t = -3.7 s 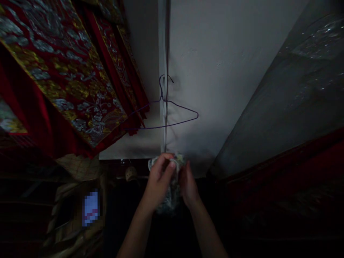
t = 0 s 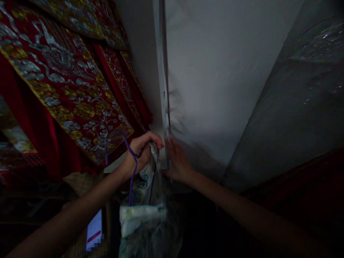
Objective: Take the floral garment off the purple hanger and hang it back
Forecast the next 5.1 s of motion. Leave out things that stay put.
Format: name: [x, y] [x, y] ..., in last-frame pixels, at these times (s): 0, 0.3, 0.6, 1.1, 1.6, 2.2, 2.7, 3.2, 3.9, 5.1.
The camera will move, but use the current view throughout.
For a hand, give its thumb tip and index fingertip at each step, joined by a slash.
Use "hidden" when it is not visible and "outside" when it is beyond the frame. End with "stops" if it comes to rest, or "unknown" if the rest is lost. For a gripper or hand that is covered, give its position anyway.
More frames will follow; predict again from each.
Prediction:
white and blue floral garment: [148, 219] [133, 224] [169, 174] [168, 172] [162, 171] [180, 162] [175, 163] [169, 166] [176, 167] [162, 159]
purple wire hanger: [135, 172] [142, 168] [179, 119] [171, 124] stops
left hand: [152, 147]/[160, 147] [164, 151]/[169, 142] [126, 150]/[138, 159] [152, 191]/[150, 183] [148, 195]/[146, 189] [181, 207]/[185, 207] [179, 206]/[182, 206] [172, 207]/[174, 207] [191, 216]/[193, 224] [121, 122]/[124, 124]

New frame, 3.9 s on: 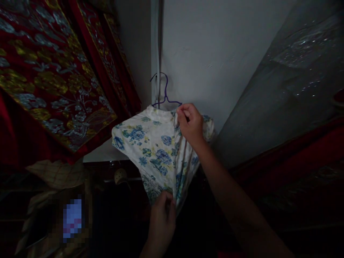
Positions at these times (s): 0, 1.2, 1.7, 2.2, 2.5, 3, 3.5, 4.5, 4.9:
white and blue floral garment: [164, 154] [150, 146] [161, 159] [147, 199] [154, 174] [154, 167] [165, 156] [170, 158] [162, 157]
left hand: [174, 198]/[175, 204] [104, 104]/[108, 107] [132, 154]/[132, 155] [157, 163]/[160, 161] [142, 178]/[146, 177] [119, 157]/[120, 161] [122, 139]/[121, 142] [134, 105]/[134, 108] [124, 111]/[123, 121]
right hand: [179, 110]/[179, 111] [162, 145]/[159, 145] [166, 162]/[165, 164] [156, 139]/[146, 164] [160, 141]/[152, 134] [178, 138]/[178, 142] [182, 137]/[188, 141] unknown

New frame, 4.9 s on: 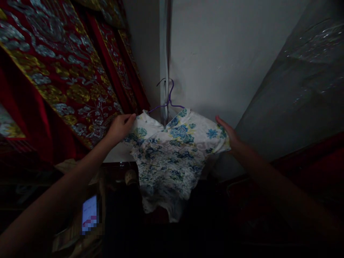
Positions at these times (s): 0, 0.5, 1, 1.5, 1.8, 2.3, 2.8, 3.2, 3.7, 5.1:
white and blue floral garment: [171, 159] [183, 158] [133, 192] [160, 159] [171, 161] [170, 148] [162, 151] [163, 149] [165, 148] [166, 145]
purple wire hanger: [168, 110] [173, 102] [132, 158] [154, 101] [168, 114] stops
left hand: [136, 115]/[134, 125] [155, 99]/[162, 107] [134, 151]/[135, 157] [136, 131]/[138, 120] [160, 159]/[165, 146] [170, 177]/[169, 176] [172, 183]/[171, 180] [172, 187]/[174, 183] [179, 191]/[182, 189] unknown
right hand: [212, 115]/[205, 124] [216, 134]/[214, 146] [183, 145]/[180, 143] [207, 91]/[203, 103] [217, 110]/[213, 118] [185, 172]/[185, 172] [173, 178]/[173, 180] [178, 174]/[177, 176] [179, 117]/[179, 118] [167, 159]/[166, 164]

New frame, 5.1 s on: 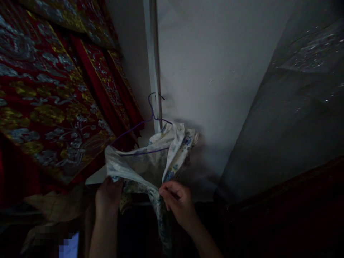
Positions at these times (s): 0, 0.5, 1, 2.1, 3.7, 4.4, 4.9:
white and blue floral garment: [159, 168] [161, 192] [162, 221] [150, 183] [159, 181] [126, 257] outside
purple wire hanger: [153, 133] [153, 133] [153, 133] [153, 133] [153, 133] [99, 187] [134, 214]
right hand: [160, 188]/[160, 194] [168, 206]/[167, 211] [157, 238]/[157, 210] [174, 151]/[174, 152] [202, 138]/[191, 138] [152, 202]/[142, 173] unknown

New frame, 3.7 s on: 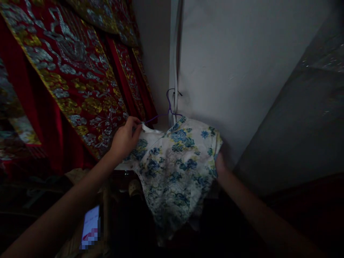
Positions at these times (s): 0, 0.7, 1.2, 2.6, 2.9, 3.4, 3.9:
white and blue floral garment: [173, 168] [150, 218] [149, 229] [165, 168] [167, 166] [175, 161] [181, 162]
purple wire hanger: [171, 119] [131, 163] [157, 187] [181, 124] stops
left hand: [141, 125]/[140, 122] [139, 152]/[144, 148] [177, 172]/[188, 168] [159, 195]/[153, 187] [159, 196]/[153, 188] [177, 205]/[178, 194] [179, 204]/[182, 207]
right hand: [216, 135]/[204, 134] [168, 184]/[160, 159] unknown

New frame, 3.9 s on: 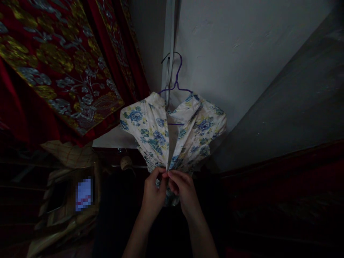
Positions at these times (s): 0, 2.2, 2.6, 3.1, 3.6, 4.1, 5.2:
white and blue floral garment: [171, 138] [161, 132] [165, 166] [164, 176] [168, 179] [159, 158] [177, 142]
left hand: [167, 174]/[169, 177] [104, 124]/[104, 126] [126, 156]/[132, 156] [162, 171]/[162, 163] [159, 182]/[157, 180] [125, 149]/[126, 147] [142, 105]/[146, 102]
right hand: [169, 171]/[164, 178] [166, 146]/[163, 157] [179, 162]/[176, 175] [174, 170]/[156, 164] [175, 165]/[176, 164] [177, 120]/[176, 123] [223, 125]/[221, 114]

